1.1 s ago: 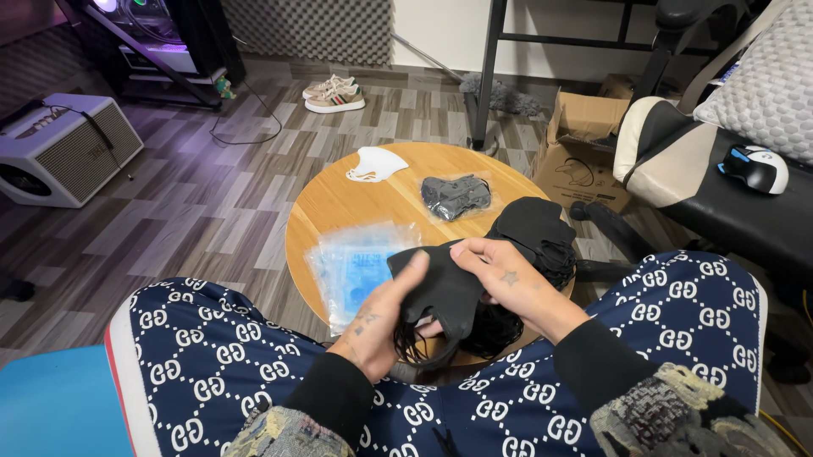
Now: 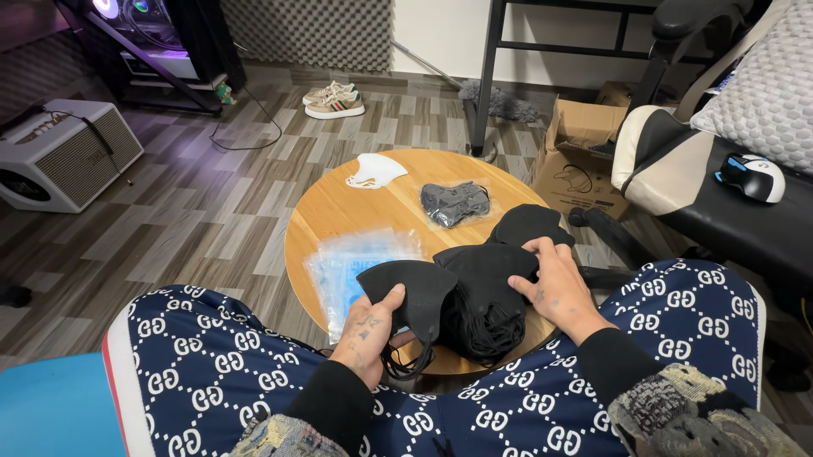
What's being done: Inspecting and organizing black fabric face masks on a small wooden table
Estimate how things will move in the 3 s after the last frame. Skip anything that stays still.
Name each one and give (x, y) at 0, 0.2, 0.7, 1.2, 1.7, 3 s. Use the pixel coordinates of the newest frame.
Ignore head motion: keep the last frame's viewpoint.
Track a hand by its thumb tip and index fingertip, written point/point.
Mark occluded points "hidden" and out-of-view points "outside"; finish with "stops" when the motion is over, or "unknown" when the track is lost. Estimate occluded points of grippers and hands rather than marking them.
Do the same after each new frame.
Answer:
stack of black face masks: (409, 294) (410, 294) (408, 291) (410, 309) (421, 304) (437, 302)
black fabric face mask: (488, 268) (489, 268) (494, 264) (427, 287) (429, 292) (440, 293)
left hand: (398, 285)/(405, 286) (399, 286)/(405, 288) (398, 279)/(400, 286) (422, 283)/(429, 277) (391, 256)/(429, 272) (383, 253)/(411, 244)
right hand: (511, 281)/(525, 252) (521, 266)/(530, 253) (524, 246)/(510, 241) (454, 265)/(465, 270) (455, 262)/(460, 255) (449, 255)/(436, 277)

